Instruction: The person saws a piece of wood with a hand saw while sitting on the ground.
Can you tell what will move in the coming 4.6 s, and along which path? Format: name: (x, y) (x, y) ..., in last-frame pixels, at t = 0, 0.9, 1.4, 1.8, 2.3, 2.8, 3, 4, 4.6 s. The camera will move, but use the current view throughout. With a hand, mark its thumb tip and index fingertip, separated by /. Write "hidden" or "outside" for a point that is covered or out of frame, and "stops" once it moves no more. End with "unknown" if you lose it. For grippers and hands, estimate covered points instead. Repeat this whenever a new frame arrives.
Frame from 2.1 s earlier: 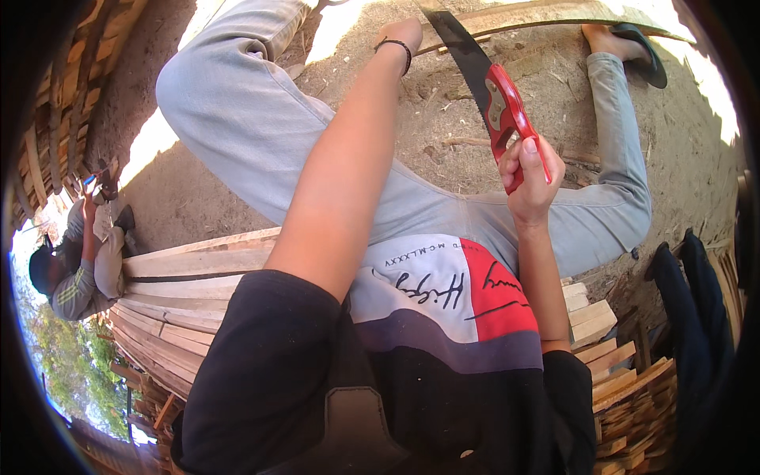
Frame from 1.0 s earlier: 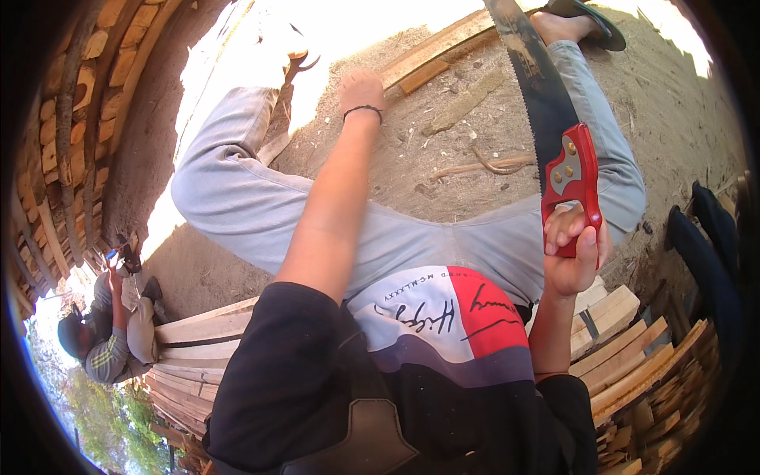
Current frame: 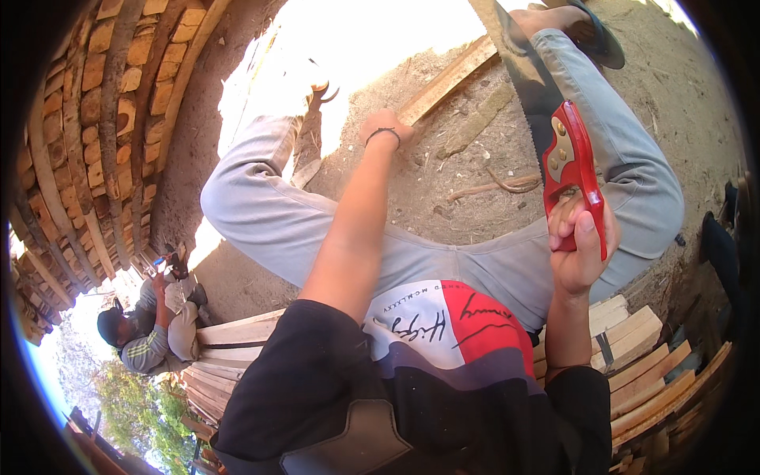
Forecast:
hand saw with red handle: (549, 113) (472, 133) (491, 129) (464, 127) (410, 143) (447, 167) (456, 163) (418, 134) (448, 164)
long wooden plank: (487, 47) (528, 18) (520, 49) (494, 28) (487, 41) (486, 41) (489, 44) (489, 37) (490, 37)
left hand: (402, 133)/(392, 130) (402, 119)/(397, 108) (436, 148)/(443, 151) (387, 107)/(392, 109) (391, 122)/(397, 126) (392, 116)/(397, 125) (395, 110)/(401, 118) (397, 117)/(410, 123) (392, 119)/(397, 128)
right hand: (589, 212)/(572, 219) (490, 235)/(496, 254) (532, 256)/(527, 263) (505, 210)/(510, 222) (442, 187)/(461, 198) (484, 219)/(498, 230) (490, 220)/(502, 233) (454, 168)/(466, 183) (486, 215)/(499, 231)

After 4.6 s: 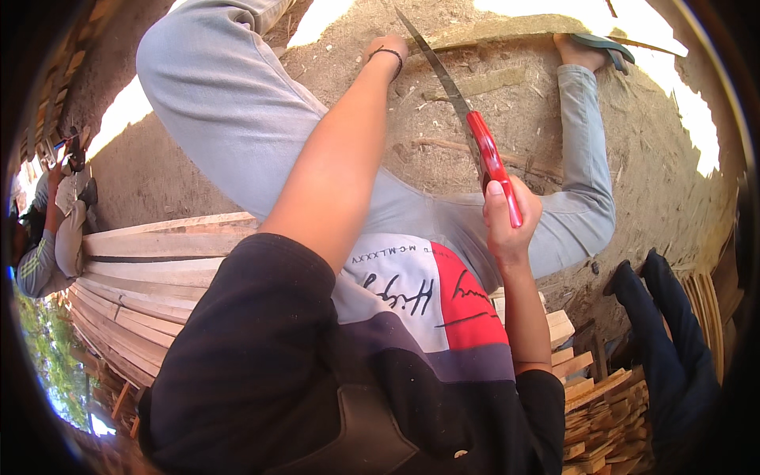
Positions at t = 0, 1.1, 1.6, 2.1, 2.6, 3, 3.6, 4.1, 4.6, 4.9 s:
hand saw with red handle: (465, 113) (445, 73) (454, 76) (457, 99) (480, 138) (467, 113) (447, 80) (435, 47) (444, 38) (454, 75)
long wooden plank: (534, 26) (531, 31) (535, 29) (525, 21) (524, 30) (509, 33) (522, 30) (538, 27) (544, 25) (538, 23)
left hand: (387, 39)/(383, 50) (389, 29)/(387, 41) (392, 21)/(390, 35) (380, 30)/(380, 42) (389, 24)/(382, 32) (390, 26)/(384, 38) (386, 37)/(382, 51) (394, 33)/(397, 52) (399, 23)/(399, 44) (392, 30)/(395, 48)
right hand: (487, 183)/(488, 203) (472, 129)/(471, 148) (481, 131)/(479, 155) (485, 163)/(483, 181) (506, 198)/(499, 214) (490, 168)/(488, 190) (473, 141)/(477, 165) (460, 96)/(460, 122) (470, 92)/(465, 117) (490, 128)/(482, 153)

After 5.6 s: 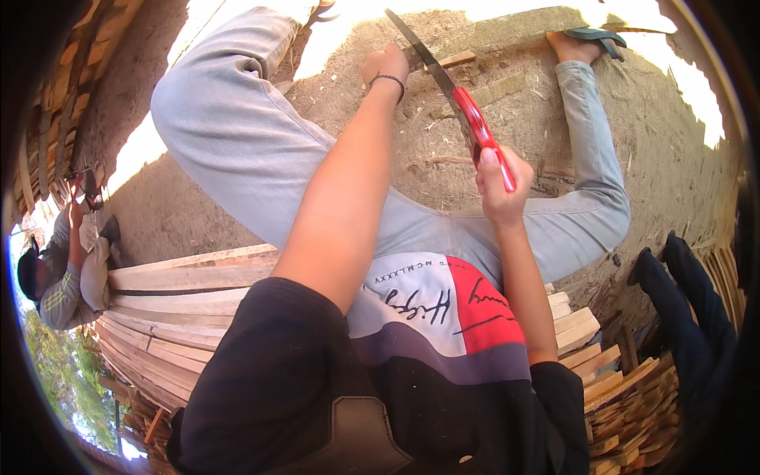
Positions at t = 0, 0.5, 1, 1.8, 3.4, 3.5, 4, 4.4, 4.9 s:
hand saw with red handle: (451, 90) (475, 99) (572, 129) (562, 132) (555, 102) (553, 100) (545, 89) (545, 94) (533, 109)
long wooden plank: (525, 26) (524, 20) (539, 2) outside (540, 15) (541, 13) (560, 5) outside outside
small bark-covered wood offcut: hidden hidden hidden hidden hidden hidden (431, 16) (437, 14) outside
left hand: (387, 45)/(388, 60) (390, 36)/(399, 57) (374, 17)/(392, 38) outside (415, 13)/(413, 35) (416, 15)/(414, 35) outside/(420, 4) outside/(436, 6) outside
right hand: (485, 152)/(480, 171) (524, 169)/(508, 191) (586, 243)/(561, 246) (582, 254)/(559, 250) (576, 223)/(565, 218) (574, 223)/(564, 218) (574, 198)/(563, 201) (576, 185)/(565, 190) (554, 191)/(549, 193)

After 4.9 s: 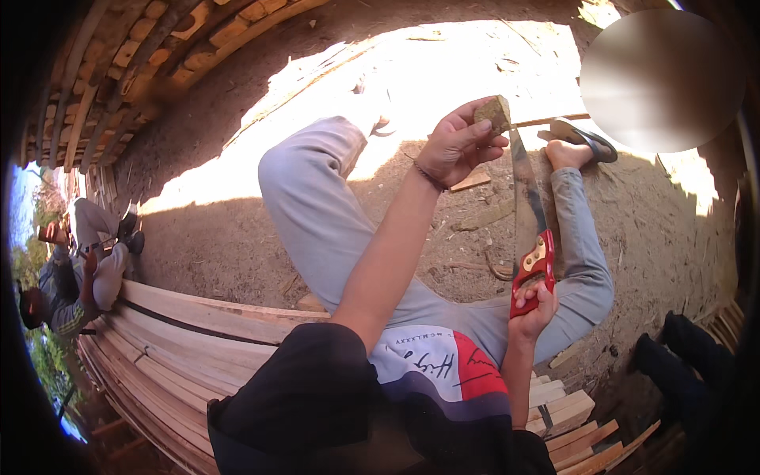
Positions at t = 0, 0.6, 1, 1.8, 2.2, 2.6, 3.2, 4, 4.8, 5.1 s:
hand saw with red handle: (531, 223) (534, 229) (529, 233) (519, 237) (549, 226) (545, 224) (481, 227) (491, 238) (493, 245) (484, 220)
long wooden plank: (540, 121) (540, 121) (560, 120) (542, 121) stops
small rectangular wood block: (470, 180) (470, 180) (470, 180) (463, 166) (350, 155) stops
short bark-covered wood strip: (482, 217) (482, 217) (482, 217) (482, 217) (503, 209) (487, 176) (462, 195) stops
left hand: (488, 125)/(496, 103) (425, 122)/(408, 128) (454, 148)/(428, 128) (460, 181)/(443, 173) (483, 235)/(473, 215) (465, 198)/(458, 185) (450, 194)/(439, 200) (447, 184)/(433, 190) (446, 186)/(432, 191) (447, 188)/(437, 186)
right hand: (544, 286)/(539, 288) (539, 285)/(533, 288) (527, 278)/(523, 286) (521, 289)/(515, 298) (551, 279)/(545, 284) (545, 277)/(540, 283) (498, 277)/(496, 288) (499, 280)/(495, 291) (507, 282)/(501, 299) (501, 262)/(496, 277)

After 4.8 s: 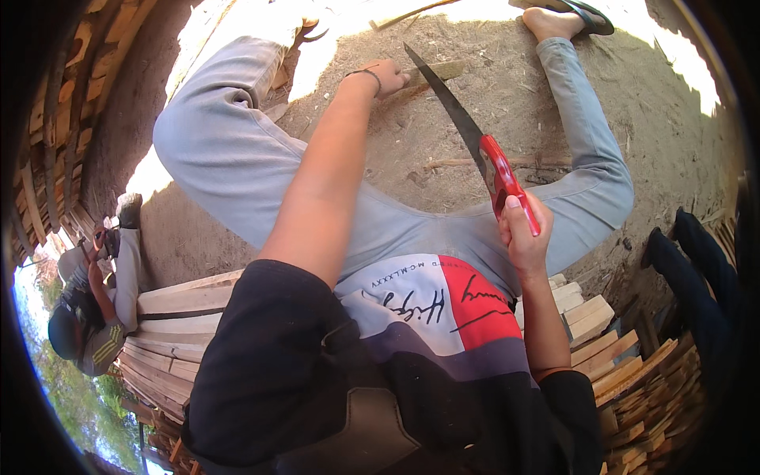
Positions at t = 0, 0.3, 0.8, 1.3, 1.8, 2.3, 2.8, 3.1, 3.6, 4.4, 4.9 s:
hand saw with red handle: (475, 140) (456, 109) (479, 140) (476, 140) (464, 125) (530, 156) (475, 147) (471, 129) (458, 119) (475, 155) (474, 150)
short bark-covered wood strip: (423, 77) (425, 77) (426, 77) (425, 74) (429, 72) (441, 59) (423, 70) (428, 82) (428, 76) (421, 79) (419, 76)
left hand: (404, 76)/(390, 85) (406, 77)/(395, 78) (408, 82)/(396, 82) (406, 81)/(393, 81) (406, 75)/(394, 74) (424, 60)/(409, 62) (401, 78)/(394, 83) (407, 77)/(394, 87) (412, 70)/(399, 79) (410, 74)/(392, 86) (408, 71)/(390, 82)
right hand: (503, 186)/(499, 207) (490, 160)/(487, 179) (515, 190)/(508, 210) (509, 190)/(502, 209) (493, 183)/(492, 202) (548, 229)/(537, 239) (495, 229)/(497, 238) (498, 191)/(496, 209) (482, 174)/(478, 192) (497, 210)/(494, 229) (500, 201)/(493, 218)

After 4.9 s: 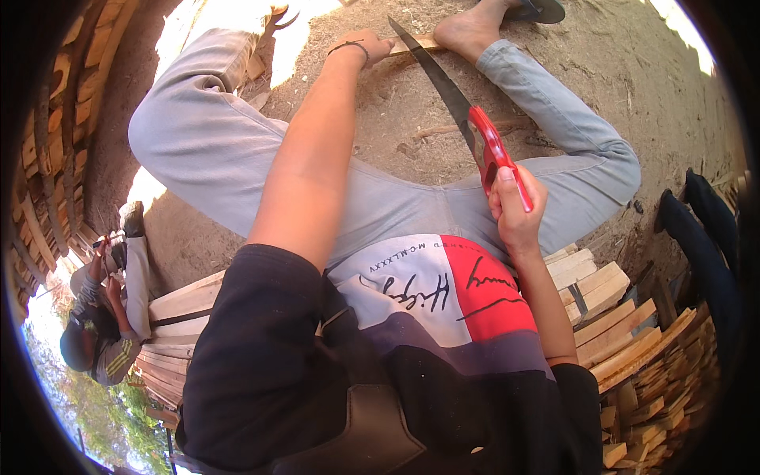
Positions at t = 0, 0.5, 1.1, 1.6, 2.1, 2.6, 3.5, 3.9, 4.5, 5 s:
hand saw with red handle: (463, 113) (442, 94) (471, 131) (482, 128) (455, 90) (456, 88) (464, 75) (452, 65) (463, 98) (469, 96)
short bark-covered wood strip: (401, 45) (407, 48) (405, 52) (404, 50) (409, 51) (409, 54) (402, 40) (412, 51) (404, 67) (408, 67)
left hand: (391, 42)/(373, 56) (396, 45)/(379, 62) (395, 45)/(377, 62) (398, 47)/(377, 66) (401, 45)/(382, 65) (404, 47)/(382, 69) (391, 50)/(376, 35) (404, 53)/(379, 49) (389, 75)/(377, 62) (389, 76)/(379, 67)
right hand: (497, 165)/(492, 185) (478, 158)/(477, 181) (506, 180)/(501, 202) (529, 173)/(521, 199) (506, 137)/(499, 166) (505, 134)/(502, 165) (510, 126)/(498, 152) (490, 115)/(481, 135) (506, 144)/(501, 171) (514, 139)/(506, 165)

